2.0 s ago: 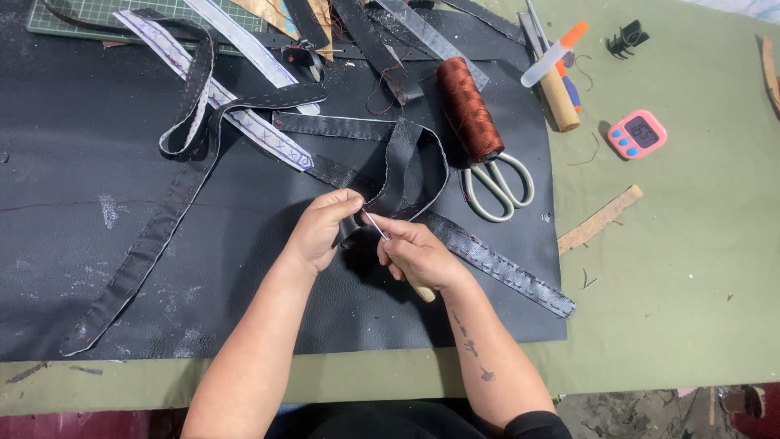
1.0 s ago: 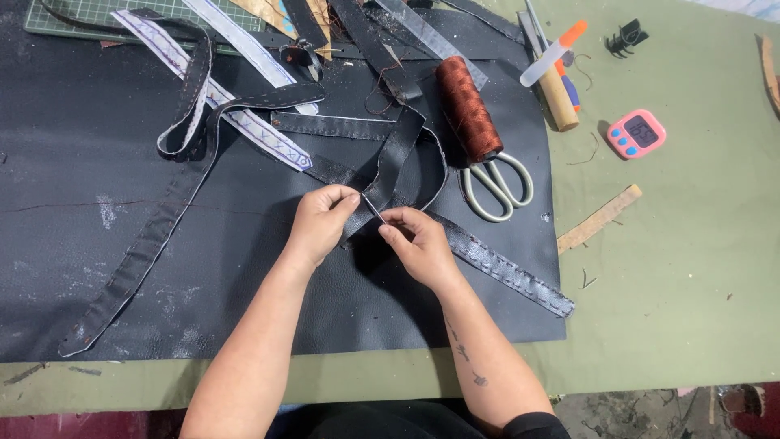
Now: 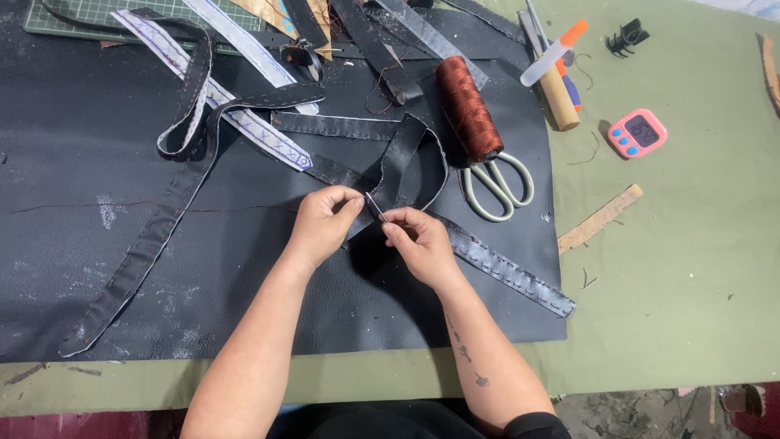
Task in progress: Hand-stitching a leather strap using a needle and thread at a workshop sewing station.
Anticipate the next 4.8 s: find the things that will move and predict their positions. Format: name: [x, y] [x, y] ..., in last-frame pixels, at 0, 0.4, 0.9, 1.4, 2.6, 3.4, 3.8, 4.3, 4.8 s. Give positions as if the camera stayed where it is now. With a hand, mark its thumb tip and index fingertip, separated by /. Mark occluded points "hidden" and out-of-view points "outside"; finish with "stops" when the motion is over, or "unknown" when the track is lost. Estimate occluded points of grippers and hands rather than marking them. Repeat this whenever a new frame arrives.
wooden-handled stitching awl: [392, 232] [412, 239] [396, 233] [397, 232] [680, 300] [430, 236] [429, 243] [431, 243] [429, 249]
black leather strap with grey backing: [389, 189] [385, 189] [386, 187] [392, 192] [206, 131] [355, 176] [371, 179] [380, 190] [387, 201]
left hand: [358, 200]/[368, 200] [356, 199]/[364, 201] [354, 196]/[364, 200] [363, 205]/[370, 206] [176, 167]/[179, 168] [371, 201]/[367, 197] [373, 199]/[367, 185] [377, 203]/[378, 203] [374, 205]/[378, 207]
right hand: [386, 225]/[382, 221] [403, 219]/[396, 212] [390, 226]/[385, 222] [392, 226]/[386, 221] [683, 288]/[689, 265] [422, 203]/[420, 182] [414, 207]/[410, 206] [415, 209]/[411, 210] [410, 216]/[405, 216]

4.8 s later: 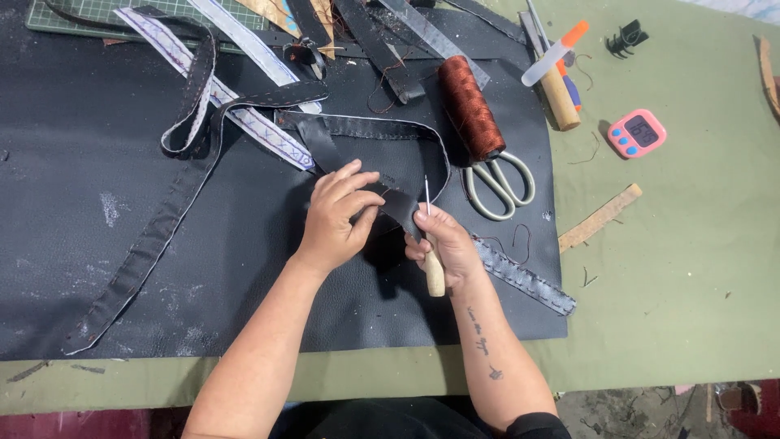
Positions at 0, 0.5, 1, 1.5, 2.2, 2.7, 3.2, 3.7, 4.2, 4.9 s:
wooden-handled stitching awl: [431, 246] [430, 248] [396, 259] [394, 259] [398, 259] [398, 259] [398, 259] [399, 259] [401, 260] [406, 268]
black leather strap with grey backing: [390, 199] [366, 201] [368, 208] [366, 205] [367, 208] [368, 208] [369, 207] [372, 207] [377, 207] [392, 211]
left hand: [378, 203]/[382, 205] [354, 198]/[357, 196] [357, 208]/[359, 204] [354, 203]/[361, 198] [359, 201]/[368, 200] [361, 202]/[370, 201] [362, 201]/[370, 200] [368, 204]/[375, 205] [372, 204]/[381, 205] [378, 208]/[389, 213]
right hand: [413, 214]/[408, 214] [430, 201]/[419, 183] [379, 234]/[372, 207] [377, 239]/[368, 217] [381, 234]/[373, 214] [382, 232]/[374, 214] [383, 232]/[375, 212] [384, 231]/[377, 213] [386, 230]/[378, 212] [389, 230]/[376, 221]

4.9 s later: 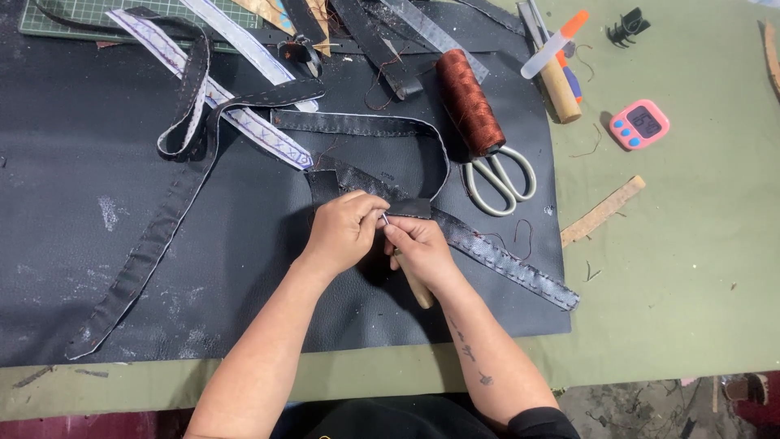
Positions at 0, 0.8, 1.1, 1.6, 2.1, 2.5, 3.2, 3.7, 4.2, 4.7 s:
wooden-handled stitching awl: [406, 266] [406, 265] [406, 267] [407, 269] [409, 268] [402, 253] [407, 238] [401, 245] [394, 241] [394, 253]
black leather strap with grey backing: [390, 209] [391, 208] [393, 209] [395, 212] [398, 212] [383, 200] [386, 195] [375, 200] [377, 208] [349, 229]
left hand: [376, 207]/[387, 211] [377, 207]/[387, 210] [380, 209]/[387, 213] [381, 213]/[388, 216] [387, 217]/[391, 220] [373, 202]/[381, 201] [380, 209]/[383, 194] [370, 211]/[370, 190] [370, 217]/[373, 208] [338, 205]/[341, 202]
right hand: [388, 228]/[375, 219] [387, 230]/[376, 220] [388, 230]/[375, 221] [388, 231]/[376, 225] [392, 231]/[381, 233] [380, 232]/[375, 221] [398, 214]/[392, 200] [391, 221]/[386, 204] [383, 230]/[374, 218] [381, 246]/[370, 232]

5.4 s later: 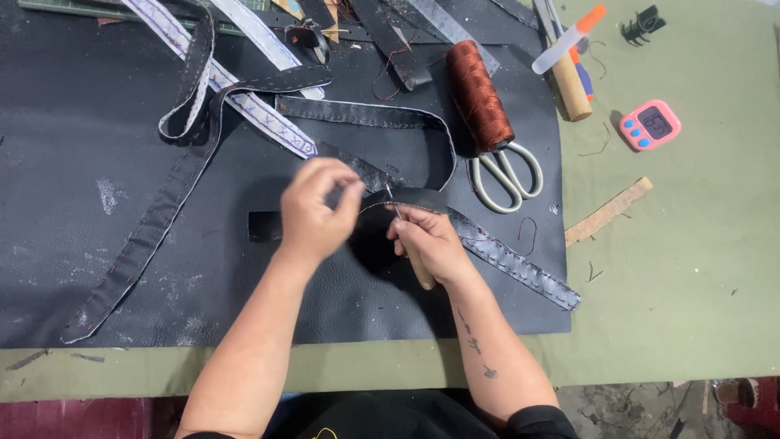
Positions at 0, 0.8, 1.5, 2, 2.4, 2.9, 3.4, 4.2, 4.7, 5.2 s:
wooden-handled stitching awl: [411, 246] [407, 254] [410, 255] [406, 263] [404, 262] [405, 252] [407, 253] [397, 234] [398, 247] [403, 259]
black leather strap with grey backing: [369, 202] [375, 210] [378, 211] [395, 214] [392, 215] [382, 199] [380, 198] [372, 198] [378, 195] [379, 199]
left hand: [356, 180]/[355, 182] [366, 206]/[381, 192] [393, 218]/[392, 196] [386, 202]/[394, 204] [379, 197]/[391, 204] [375, 190]/[375, 208] [371, 189]/[371, 205] [370, 191]/[373, 195] [375, 188]/[374, 200] [368, 188]/[369, 196]
right hand: [397, 225]/[384, 207] [390, 235]/[374, 221] [399, 234]/[386, 216] [396, 234]/[386, 237] [389, 235]/[384, 254] [392, 228]/[379, 200] [393, 231]/[376, 206] [386, 230]/[376, 207] [385, 230]/[374, 206] [386, 236]/[368, 212]

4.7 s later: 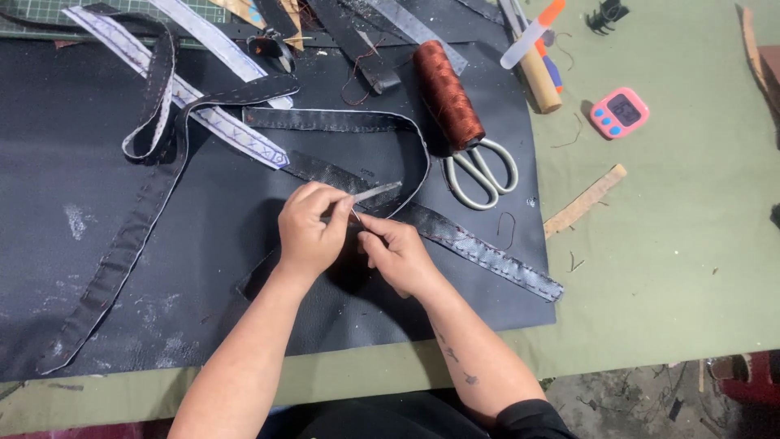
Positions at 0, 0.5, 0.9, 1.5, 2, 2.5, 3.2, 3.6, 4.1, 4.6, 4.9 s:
wooden-handled stitching awl: [379, 251] [384, 262] [378, 255] [377, 250] [384, 242] [387, 247] [522, 259] [687, 335] [711, 396] [652, 338] [539, 282]
black leather strap with grey backing: [353, 201] [357, 205] [353, 202] [356, 202] [358, 196] [356, 202] [348, 205] [333, 199] [237, 177] [286, 160] [340, 194]
left hand: [350, 194]/[350, 205] [345, 194]/[346, 202] [350, 195]/[352, 202] [347, 195]/[351, 204] [353, 199]/[359, 189] [345, 197]/[354, 193] [341, 197]/[349, 190] [328, 192]/[338, 187] [217, 159]/[217, 155] [241, 161]/[241, 157] [298, 179]/[307, 178]
right hand: [364, 235]/[352, 212] [365, 241]/[346, 218] [365, 239]/[347, 213] [366, 239]/[350, 211] [373, 228]/[360, 204] [379, 221]/[365, 216] [534, 218]/[522, 208] [713, 306]/[707, 287] [694, 344]/[704, 331] [698, 329]/[682, 329] [564, 258]/[556, 241]

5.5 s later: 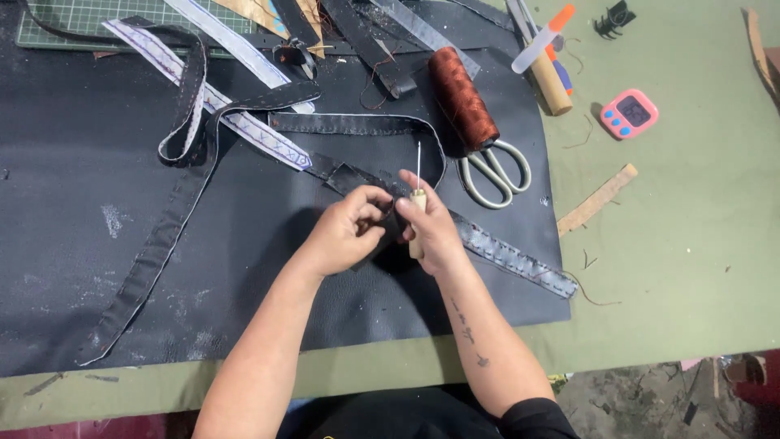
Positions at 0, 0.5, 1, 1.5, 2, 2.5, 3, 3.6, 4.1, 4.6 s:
wooden-handled stitching awl: [418, 207] [451, 201] [382, 224] [370, 232] [371, 231] [371, 233] [373, 233] [376, 234] [387, 221] [387, 227]
black leather strap with grey backing: [388, 210] [402, 203] [366, 177] [369, 188] [367, 187] [372, 187] [379, 190] [382, 190] [391, 188] [388, 192]
left hand: [380, 232]/[388, 198] [383, 224]/[387, 210] [324, 186]/[329, 177] [332, 194]/[338, 183] [334, 195]/[340, 184] [339, 196]/[342, 189] [350, 189]/[349, 192] [355, 190]/[353, 195] [343, 179]/[341, 176] [362, 215]/[370, 199]
right hand: [401, 203]/[409, 175] [428, 195]/[453, 168] [378, 228]/[375, 196] [370, 235]/[357, 208] [372, 233]/[359, 208] [372, 235]/[358, 210] [375, 233]/[360, 208] [376, 232]/[361, 204] [387, 218]/[374, 195] [383, 220]/[370, 209]

